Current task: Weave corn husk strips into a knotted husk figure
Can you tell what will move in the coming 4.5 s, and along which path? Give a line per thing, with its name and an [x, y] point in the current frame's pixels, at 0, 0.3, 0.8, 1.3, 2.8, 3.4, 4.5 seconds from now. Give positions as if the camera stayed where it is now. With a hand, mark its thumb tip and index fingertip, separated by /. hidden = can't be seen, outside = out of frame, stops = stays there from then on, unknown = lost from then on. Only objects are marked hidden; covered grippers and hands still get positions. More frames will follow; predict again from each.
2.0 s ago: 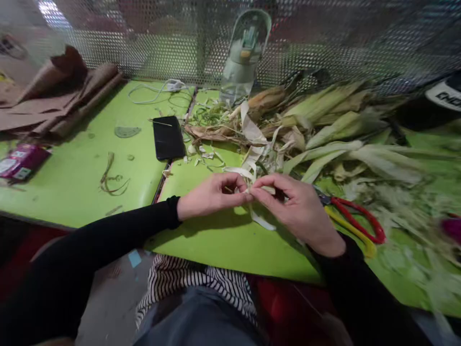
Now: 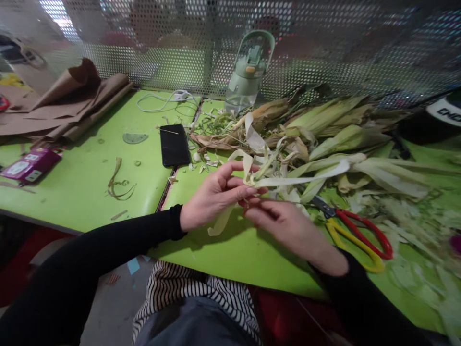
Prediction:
knotted pale corn husk strips: [250, 183] [259, 197] [262, 200] [264, 206] [263, 205] [259, 210] [254, 206]
left hand: [262, 190]/[255, 173] [268, 204]/[249, 186] [269, 201]/[257, 193] [270, 209]/[276, 206] [263, 198]/[254, 220] [271, 217]/[257, 222] [260, 215]/[262, 207]
right hand: [240, 212]/[243, 222] [267, 194]/[263, 184] [267, 195]/[270, 193] [253, 205]/[247, 191] [273, 185]/[272, 183] [275, 188]/[273, 187] [253, 195]/[249, 192]

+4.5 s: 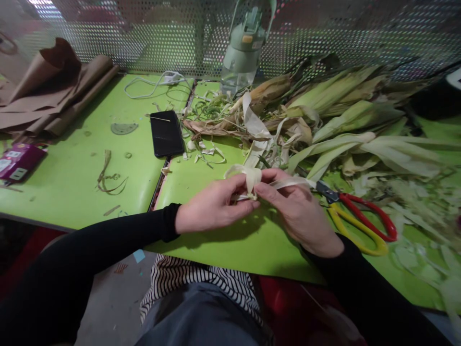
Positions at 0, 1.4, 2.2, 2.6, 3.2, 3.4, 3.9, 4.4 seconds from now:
knotted pale corn husk strips: [254, 194] [260, 190] [259, 192] [259, 198] [259, 192] [254, 189] stops
left hand: [260, 204]/[262, 195] [270, 198]/[252, 204] [260, 196]/[255, 191] [259, 206]/[255, 205] [260, 187]/[251, 198] [256, 183]/[242, 192] [255, 181]/[244, 187] [261, 188]/[246, 189]
right hand: [252, 183]/[248, 180] [261, 177]/[262, 180] [261, 183]/[263, 177] [257, 185]/[261, 178] [263, 178]/[252, 177] [268, 173]/[256, 174] [249, 186]/[256, 186] [251, 188]/[256, 190]

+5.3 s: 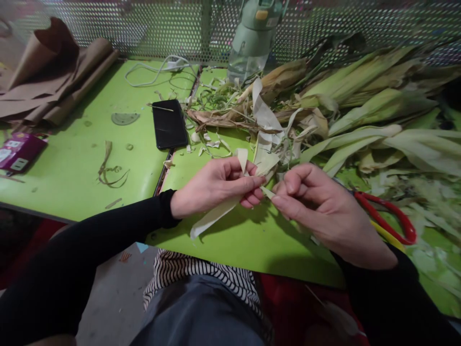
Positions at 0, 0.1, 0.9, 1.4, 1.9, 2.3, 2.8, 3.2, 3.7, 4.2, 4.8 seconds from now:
knotted pale corn husk strips: [261, 184] [262, 183] [262, 193] [269, 205] [267, 197] [254, 183] [262, 187] [258, 186] [257, 178] [262, 173] [260, 176]
left hand: [274, 181]/[260, 182] [274, 179]/[261, 182] [268, 198]/[269, 204] [283, 206]/[274, 217] [269, 183]/[281, 201] [258, 176]/[259, 182] [268, 184]/[274, 190] [265, 184]/[268, 188] [258, 174]/[260, 178] [261, 172]/[266, 171] [256, 172]/[254, 180]
right hand: [269, 195]/[289, 196] [270, 194]/[290, 195] [264, 177]/[261, 188] [260, 182]/[263, 193] [282, 165]/[263, 174] [267, 182]/[270, 194] [268, 175]/[261, 187] [267, 177]/[261, 184] [265, 183]/[268, 183] [255, 192]/[253, 200] [271, 186]/[269, 185]

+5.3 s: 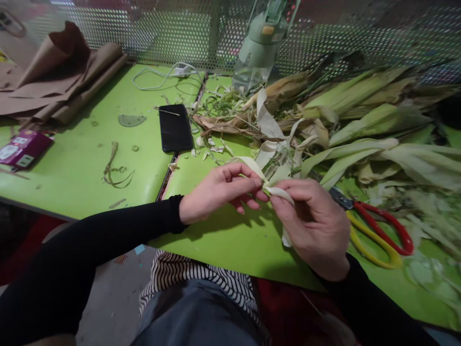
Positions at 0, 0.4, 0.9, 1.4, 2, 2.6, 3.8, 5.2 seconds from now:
knotted pale corn husk strips: [265, 186] [267, 185] [270, 183] [254, 174] [262, 183] [263, 189] [266, 197] [260, 200]
left hand: [264, 181]/[259, 184] [263, 177]/[258, 187] [270, 173]/[260, 185] [258, 164]/[256, 172] [268, 189]/[264, 183] [272, 193]/[265, 185] [272, 208]/[259, 204] [270, 205]/[258, 196]
right hand: [270, 198]/[272, 199] [273, 197]/[274, 201] [273, 196]/[275, 200] [260, 201]/[259, 202] [275, 186]/[273, 190] [274, 185]/[279, 180] [271, 190]/[280, 181] [264, 212]/[250, 207]

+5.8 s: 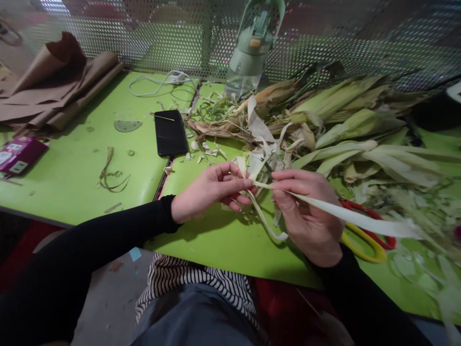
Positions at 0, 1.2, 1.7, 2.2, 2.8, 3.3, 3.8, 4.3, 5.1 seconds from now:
knotted pale corn husk strips: [251, 185] [256, 194] [267, 199] [260, 193] [258, 195] [255, 195] [251, 198] [253, 197] [256, 202]
left hand: [255, 182]/[245, 180] [265, 191]/[259, 193] [266, 204]/[264, 203] [269, 191]/[259, 195] [263, 193]/[255, 204] [252, 195]/[248, 204] [255, 194]/[252, 201] [256, 195]/[257, 201] [258, 205]/[259, 203]
right hand: [274, 189]/[270, 187] [262, 183]/[251, 192] [273, 183]/[278, 176] [264, 185]/[254, 193] [279, 180]/[268, 186] [281, 181]/[271, 182] [255, 194]/[252, 201] [258, 195]/[257, 196] [264, 202]/[264, 206]

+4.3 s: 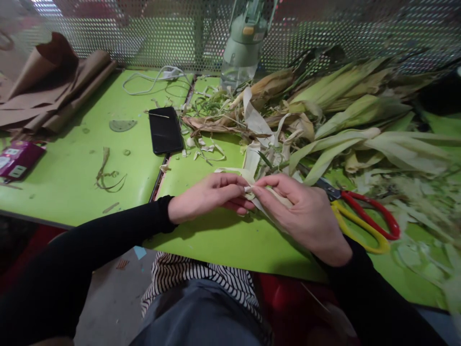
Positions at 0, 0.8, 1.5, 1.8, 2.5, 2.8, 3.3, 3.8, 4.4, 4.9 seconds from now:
knotted pale corn husk strips: [249, 191] [253, 196] [252, 193] [253, 193] [254, 186] [256, 192] [258, 192] [254, 190] [257, 186] [256, 196]
left hand: [252, 189]/[253, 195] [255, 199]/[256, 197] [254, 199]/[254, 192] [253, 200]/[247, 186] [260, 189]/[246, 185] [262, 191]/[249, 189] [258, 183]/[250, 188] [260, 191]/[248, 186] [257, 190]/[241, 187] [262, 207]/[266, 191]
right hand: [254, 188]/[254, 190] [261, 196]/[261, 200] [258, 194]/[256, 197] [259, 193]/[257, 197] [255, 191]/[256, 184] [260, 192]/[254, 185] [260, 195]/[255, 182] [257, 198]/[249, 182] [263, 192]/[260, 184] [260, 195]/[256, 198]

